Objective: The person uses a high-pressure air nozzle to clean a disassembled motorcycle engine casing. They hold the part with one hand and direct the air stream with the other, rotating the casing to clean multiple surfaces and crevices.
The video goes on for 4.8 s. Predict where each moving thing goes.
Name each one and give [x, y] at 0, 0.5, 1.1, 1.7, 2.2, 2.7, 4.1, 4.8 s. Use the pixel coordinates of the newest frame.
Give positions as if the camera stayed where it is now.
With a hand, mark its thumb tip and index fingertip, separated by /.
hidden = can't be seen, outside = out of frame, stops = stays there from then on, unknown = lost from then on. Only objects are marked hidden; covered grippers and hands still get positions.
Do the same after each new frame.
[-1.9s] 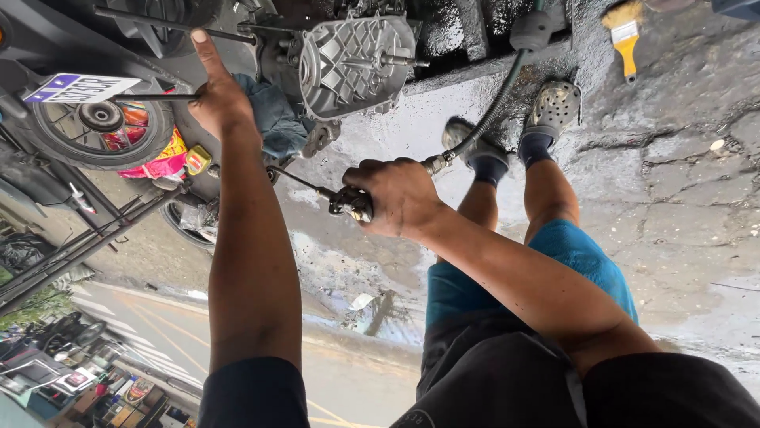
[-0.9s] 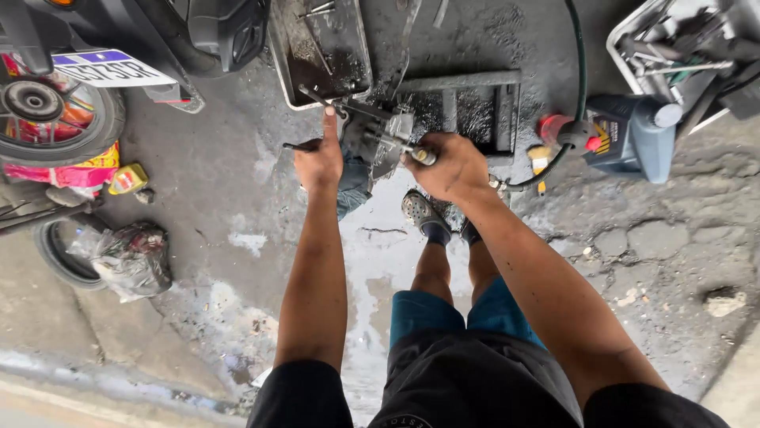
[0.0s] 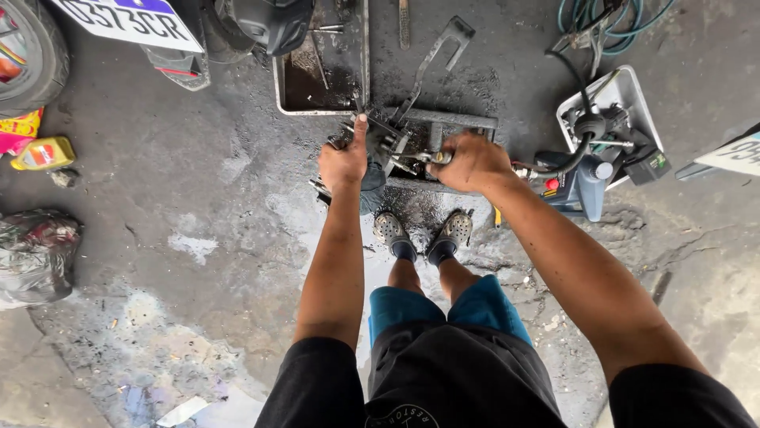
metal motorcycle engine casing: [378, 145] [362, 157] [361, 163] [376, 168] [380, 163] [380, 165] [371, 170] [366, 166]
air blow gun with hose: [439, 157] [452, 186] [476, 174] [465, 149] [465, 144] [464, 150] [459, 125] [439, 141]
blue-grey rag: [372, 184] [340, 203] [326, 205] [362, 219] [374, 210] [373, 214] [357, 222] [348, 209]
left hand: [368, 116]/[352, 153] [326, 141]/[325, 173] [298, 163]/[289, 179] [338, 192]/[315, 207] [354, 192]/[326, 210] [351, 191]/[326, 208] [331, 197]/[319, 214] [322, 182]/[314, 201]
right hand: [429, 160]/[440, 156] [427, 186]/[450, 201] [457, 167]/[458, 183] [445, 145]/[451, 166] [446, 142]/[452, 164] [443, 146]/[449, 158] [446, 116]/[449, 138] [426, 133]/[427, 152]

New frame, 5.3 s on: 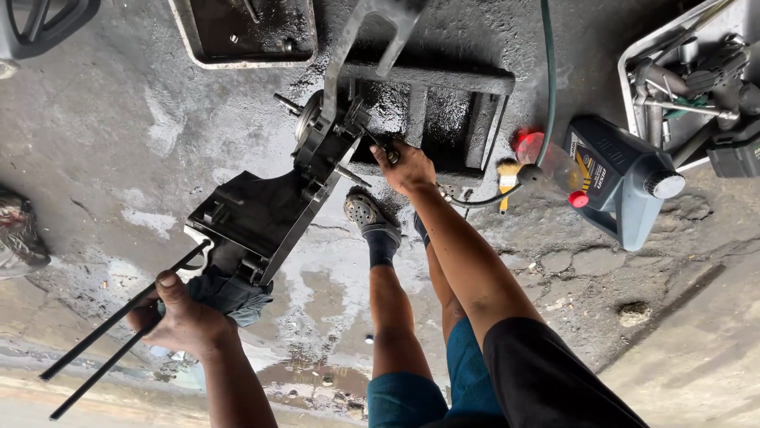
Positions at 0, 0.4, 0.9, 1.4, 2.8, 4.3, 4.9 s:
metal motorcycle engine casing: [271, 204] [264, 205] [261, 203] [263, 202] [258, 233] [248, 237] [258, 240]
air blow gun with hose: [389, 152] [402, 141] [398, 149] [417, 165] [379, 161] [371, 154] [348, 177]
blue-grey rag: [229, 297] [221, 294] [217, 293] [218, 294] [216, 316] [221, 302] [234, 307]
left hand: [164, 274]/[161, 295] [152, 269]/[147, 287] [145, 271]/[142, 288] [151, 273]/[146, 291] [160, 313]/[167, 306] [171, 290]/[188, 300] [188, 297]/[206, 307]
right hand: [371, 146]/[386, 141] [382, 131]/[391, 145] [379, 139]/[384, 143] [389, 160]/[401, 180] [359, 153]/[363, 153] [340, 153]/[363, 159] [330, 176]/[349, 182]

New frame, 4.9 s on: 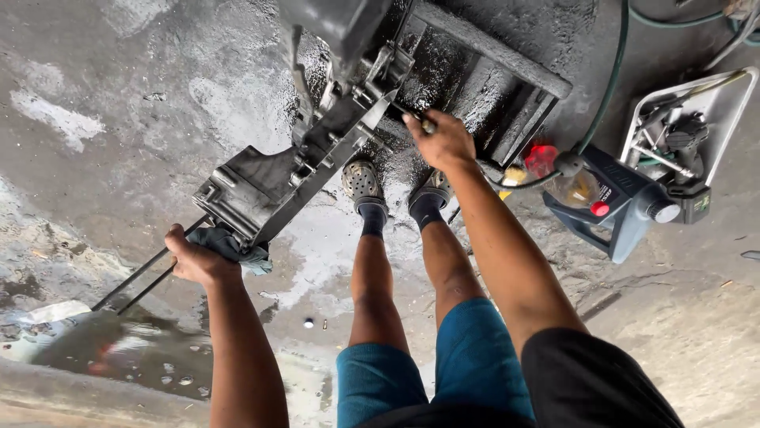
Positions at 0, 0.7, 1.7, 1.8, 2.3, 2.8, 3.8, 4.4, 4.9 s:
metal motorcycle engine casing: [283, 172] [315, 178] [304, 197] [295, 203] [286, 205] [281, 200] [269, 176] [297, 99] [308, 93]
air blow gun with hose: [426, 125] hidden [424, 120] [427, 117] [464, 112] [570, 151] [460, 100] [439, 49] [392, 44]
blue-grey rag: [232, 248] [259, 267] [310, 270] [308, 270] [303, 270] [283, 286] [289, 282] [313, 220] [337, 210]
left hand: [178, 221]/[186, 243] [212, 247]/[202, 259] [264, 246]/[235, 276] [266, 244]/[235, 278] [254, 234]/[214, 268] [260, 253]/[202, 270] [303, 249]/[228, 230] [332, 199]/[257, 143] [365, 199]/[292, 151]
right hand: [410, 117]/[420, 132] [431, 134]/[435, 131] [408, 132]/[422, 129] [410, 132]/[426, 128] [438, 114]/[452, 107] [579, 137]/[559, 126] [433, 94]/[451, 103] [414, 46]/[431, 67] [372, 40]/[396, 42]

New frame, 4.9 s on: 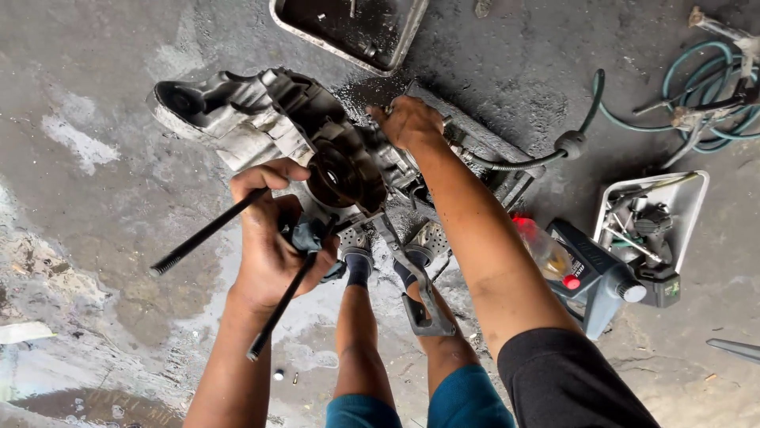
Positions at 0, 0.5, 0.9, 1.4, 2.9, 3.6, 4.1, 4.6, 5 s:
metal motorcycle engine casing: [303, 140] [284, 142] [326, 167] [390, 180] [367, 222] [343, 203] [359, 189] [401, 190] [309, 176]
air blow gun with hose: [389, 112] [398, 107] [475, 135] [487, 173] [437, 177] [460, 204] [453, 229] [432, 241] [422, 237]
blue-grey rag: [313, 243] [305, 234] [359, 282] [418, 310] [383, 345] [355, 328] [352, 304] [384, 301] [268, 285]
left hand: [341, 237]/[281, 186] [321, 225]/[257, 170] [350, 286]/[318, 252] [421, 322]/[365, 276] [378, 353]/[329, 299] [350, 342]/[297, 272] [346, 312]/[288, 247] [383, 308]/[331, 232] [250, 293]/[247, 254]
right hand: [372, 107]/[393, 111] [380, 99]/[400, 106] [453, 118]/[470, 125] [468, 160]/[464, 175] [423, 164]/[428, 193] [445, 188]/[446, 222] [438, 215]/[431, 227] [424, 228]/[421, 242] [413, 227]/[409, 242]

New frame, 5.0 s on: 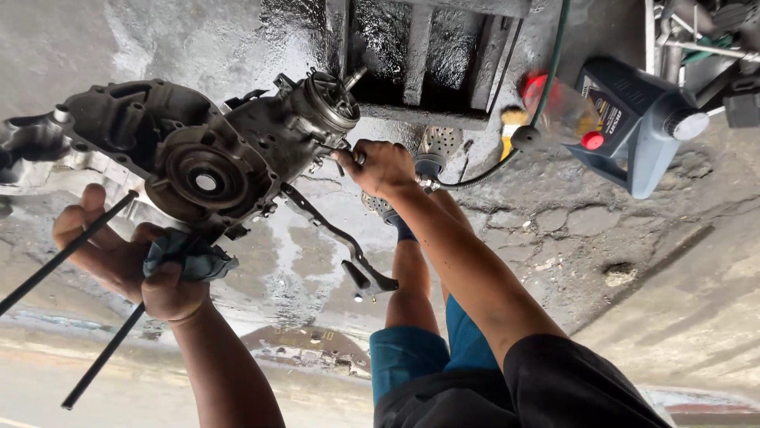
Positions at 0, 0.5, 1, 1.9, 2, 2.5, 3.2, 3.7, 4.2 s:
metal motorcycle engine casing: [184, 149] [191, 159] [190, 157] [166, 180] [171, 181] [202, 200] [201, 202] [160, 244] [185, 201]
air blow gun with hose: [357, 157] [370, 167] [357, 152] [356, 216] [345, 231] [333, 236] [341, 230] [418, 223] [344, 192]
blue-grey rag: [190, 256] [185, 259] [179, 253] [174, 247] [174, 245] [209, 244] [252, 221] [240, 306] [249, 302]
left hand: [170, 267]/[158, 237] [147, 264]/[102, 228] [137, 261]/[62, 215] [109, 231]/[50, 210] [116, 230]/[55, 211] [142, 224]/[71, 215] [180, 176]/[121, 172] [210, 277]/[132, 260] [233, 289]/[166, 254]
right hand: [333, 152]/[353, 165] [342, 164]/[347, 172] [335, 149]/[357, 163] [327, 223]/[351, 212] [318, 237]/[350, 220] [308, 247]/[345, 218] [316, 241]/[349, 213] [383, 230]/[393, 212] [305, 200]/[335, 189]

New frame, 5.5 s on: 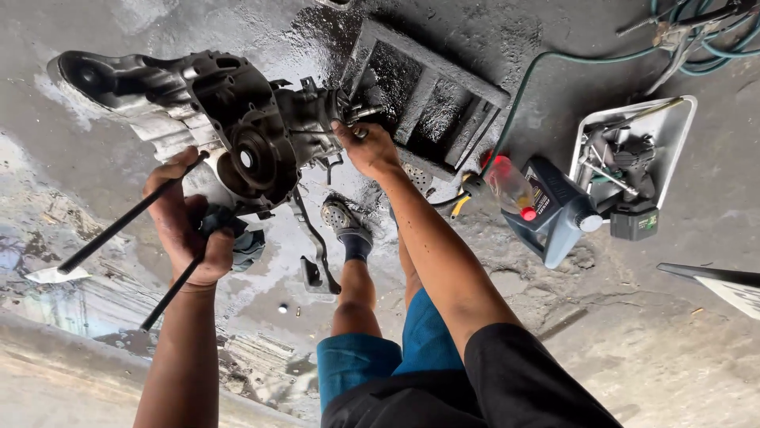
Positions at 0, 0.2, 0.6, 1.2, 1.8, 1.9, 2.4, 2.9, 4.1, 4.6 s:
metal motorcycle engine casing: [226, 128] [226, 128] [225, 123] [235, 117] [233, 115] [234, 114] [227, 109] [226, 124] [222, 151] [203, 156]
air blow gun with hose: [359, 132] [359, 133] [358, 138] [348, 140] [356, 135] [360, 141] [382, 167] [326, 88] [333, 126] [298, 140]
blue-grey rag: [235, 238] [232, 239] [220, 230] [224, 219] [223, 218] [224, 216] [226, 212] [228, 224] [232, 253] [236, 258]
left hand: [208, 231]/[171, 172] [205, 230]/[172, 171] [192, 217]/[156, 158] [197, 196]/[158, 148] [193, 205]/[157, 146] [193, 205]/[158, 146] [193, 179]/[154, 133] [186, 194]/[156, 132] [210, 224]/[202, 166] [219, 226]/[203, 161]
right hand: [331, 123]/[339, 145] [333, 124]/[340, 147] [334, 133]/[334, 148] [327, 131]/[327, 143] [332, 124]/[329, 139] [335, 134]/[333, 146] [358, 159]/[360, 167] [282, 81]/[305, 111] [261, 122]/[304, 127] [217, 152]/[280, 147]

